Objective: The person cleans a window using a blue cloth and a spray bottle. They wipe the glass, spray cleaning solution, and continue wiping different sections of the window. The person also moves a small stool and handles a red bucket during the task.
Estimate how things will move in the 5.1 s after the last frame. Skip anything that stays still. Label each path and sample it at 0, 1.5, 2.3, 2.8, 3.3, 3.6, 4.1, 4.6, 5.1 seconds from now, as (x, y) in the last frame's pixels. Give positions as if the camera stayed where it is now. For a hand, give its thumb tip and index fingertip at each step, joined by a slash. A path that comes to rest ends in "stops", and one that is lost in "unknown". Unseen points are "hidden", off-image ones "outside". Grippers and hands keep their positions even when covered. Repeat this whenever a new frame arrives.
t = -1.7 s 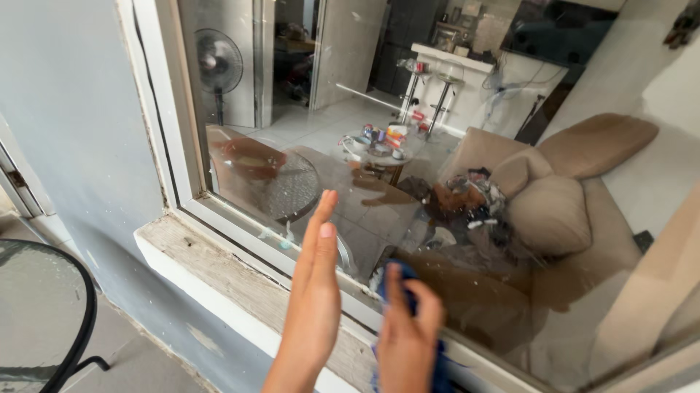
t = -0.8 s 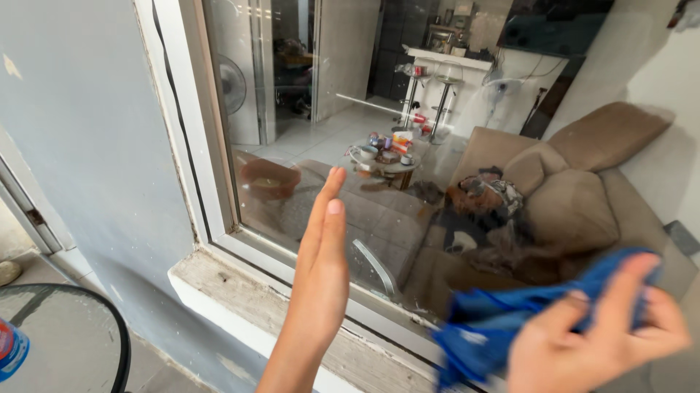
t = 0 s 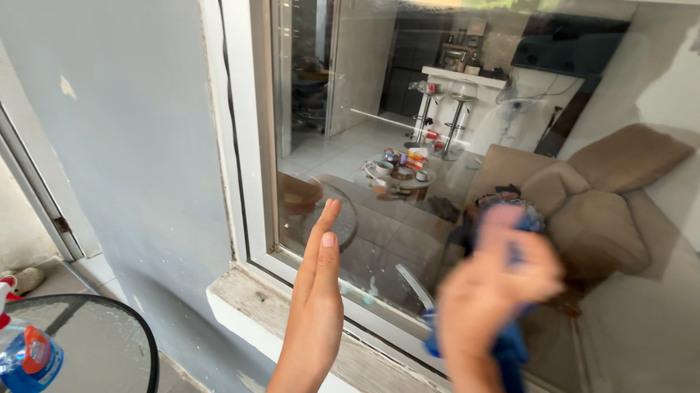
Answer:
blue cloth: (498, 300) (377, 321) (438, 381) (465, 339) (439, 283) (381, 275) (382, 257) (367, 241) (363, 218)
left hand: (326, 235)/(334, 205) (285, 232)/(295, 205) (344, 243)/(352, 216) (384, 239)/(388, 211) (364, 213)/(372, 186) (340, 224)/(336, 196) (337, 239)/(337, 249) (321, 137)/(334, 147) (268, 168)/(250, 154)
right hand: (484, 259)/(503, 212) (335, 298)/(315, 273) (476, 377)/(458, 349) (473, 351)/(462, 315) (439, 285)/(438, 257) (409, 256)/(403, 219) (416, 233)/(393, 200) (397, 217)/(382, 229) (387, 95)/(361, 122)

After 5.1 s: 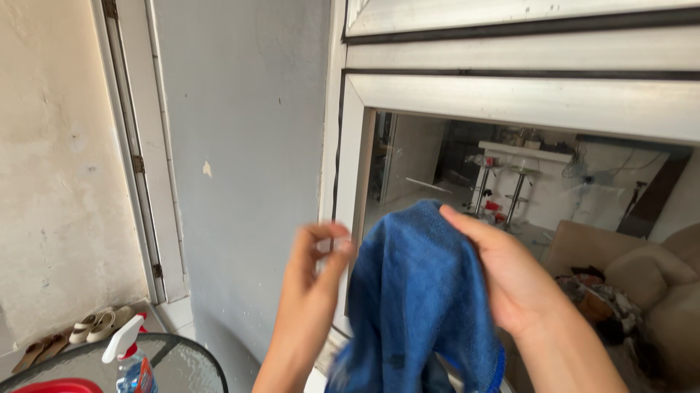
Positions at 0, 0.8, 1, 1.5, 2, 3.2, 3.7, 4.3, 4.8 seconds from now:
blue cloth: (421, 300) (419, 314) (400, 320) (457, 331) (627, 339) (593, 250) (420, 193) (429, 230) (445, 191)
left hand: (352, 252)/(340, 239) (396, 297)/(403, 290) (407, 292)/(412, 291) (458, 299)/(449, 289) (413, 295)/(411, 290) (353, 233)/(350, 228) (327, 141)/(335, 134) (365, 108)/(373, 73) (368, 106)/(377, 70)
right hand: (445, 207)/(424, 224) (438, 270)/(438, 267) (438, 296)/(429, 266) (477, 307)/(470, 289) (527, 307)/(536, 276) (651, 217)/outside (398, 155)/(387, 120) (398, 204)/(380, 180) (412, 155)/(404, 143)

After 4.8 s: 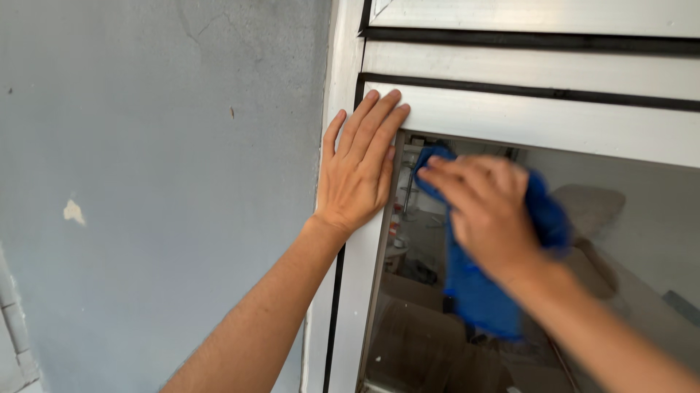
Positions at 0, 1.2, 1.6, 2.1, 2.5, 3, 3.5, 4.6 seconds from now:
blue cloth: (492, 246) (459, 269) (437, 366) (449, 372) (464, 279) outside outside outside
left hand: (386, 150)/(402, 108) (367, 204)/(365, 163) (366, 208)/(364, 168) (367, 209)/(366, 169) (364, 215)/(363, 173) (390, 210)/(395, 162) (629, 199)/(687, 137) outside
right hand: (439, 203)/(427, 188) (428, 240)/(411, 232) (386, 392)/(382, 385) outside/(395, 392) (448, 233)/(426, 200) outside outside outside

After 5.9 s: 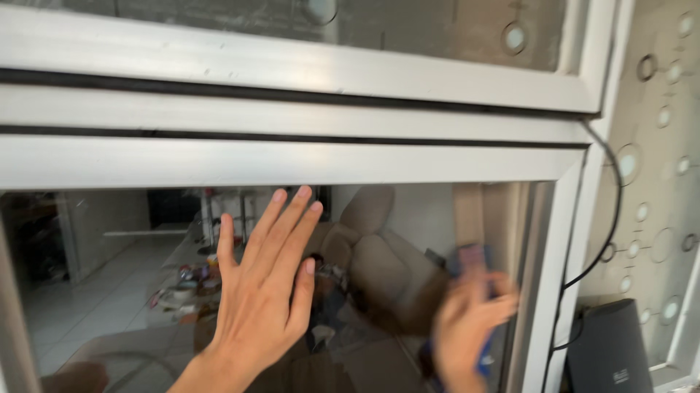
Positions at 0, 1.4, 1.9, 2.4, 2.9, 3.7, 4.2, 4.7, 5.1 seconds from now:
blue cloth: (465, 322) (335, 333) (269, 327) (264, 363) outside outside outside outside outside
left hand: (307, 260)/(314, 207) (128, 336)/(124, 277) (41, 371)/(32, 310) outside outside/(37, 346) outside/(307, 347) outside/(349, 363) outside/(343, 367) outside/(256, 363)
right hand: (457, 289)/(467, 261) (273, 328)/(250, 310) (218, 324)/(175, 321) (211, 370)/(174, 373) outside (418, 389)/(441, 366) (453, 378)/(482, 355) outside (393, 379)/(431, 366)

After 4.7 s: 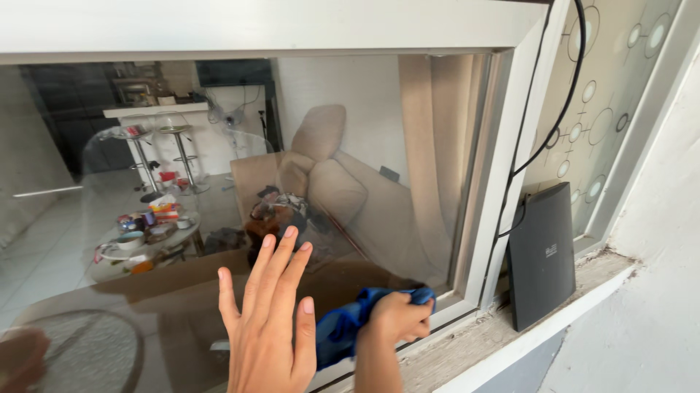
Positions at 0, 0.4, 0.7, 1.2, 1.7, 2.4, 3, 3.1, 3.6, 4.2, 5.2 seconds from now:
blue cloth: (361, 319) (328, 288) (252, 273) (260, 234) (206, 305) outside hidden hidden hidden hidden hidden
left hand: (303, 300)/(301, 248) (201, 318)/(193, 259) (107, 334)/(89, 266) outside outside outside unknown
right hand: (406, 299)/(427, 304) (356, 257)/(393, 237) (243, 249)/(266, 214) (255, 183)/(294, 151) (176, 294)/(121, 265) outside unknown

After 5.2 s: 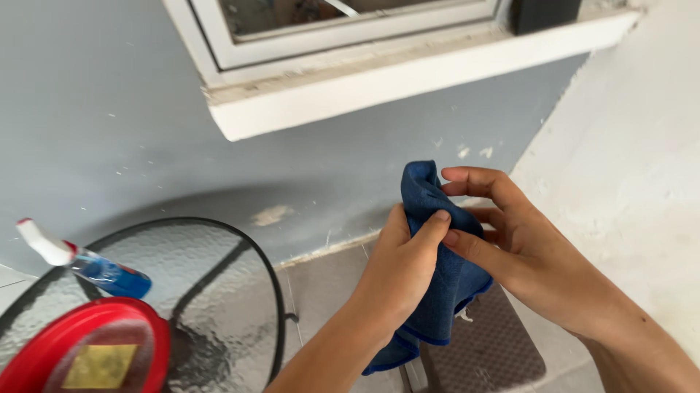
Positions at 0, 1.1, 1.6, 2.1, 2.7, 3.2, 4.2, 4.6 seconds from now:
blue cloth: (443, 267) (411, 344) (399, 347) (419, 326) (465, 293) (479, 289) (476, 288) (474, 285)
brown plastic stool: (483, 344) (483, 344) (453, 332) (475, 315) (512, 280) (519, 273) (515, 274) (511, 274)
left hand: (443, 212)/(445, 216) (414, 318)/(394, 322) (397, 319)/(391, 328) (418, 305)/(414, 314) (465, 278)/(461, 285) (476, 272)/(474, 278) (473, 272)/(471, 278) (469, 269)/(460, 273)
right hand: (455, 234)/(448, 182) (509, 312)/(506, 300) (479, 299)/(480, 306) (507, 290)/(503, 300) (539, 258)/(537, 270) (542, 253)/(538, 260) (540, 254)/(538, 260) (537, 240)/(539, 238)

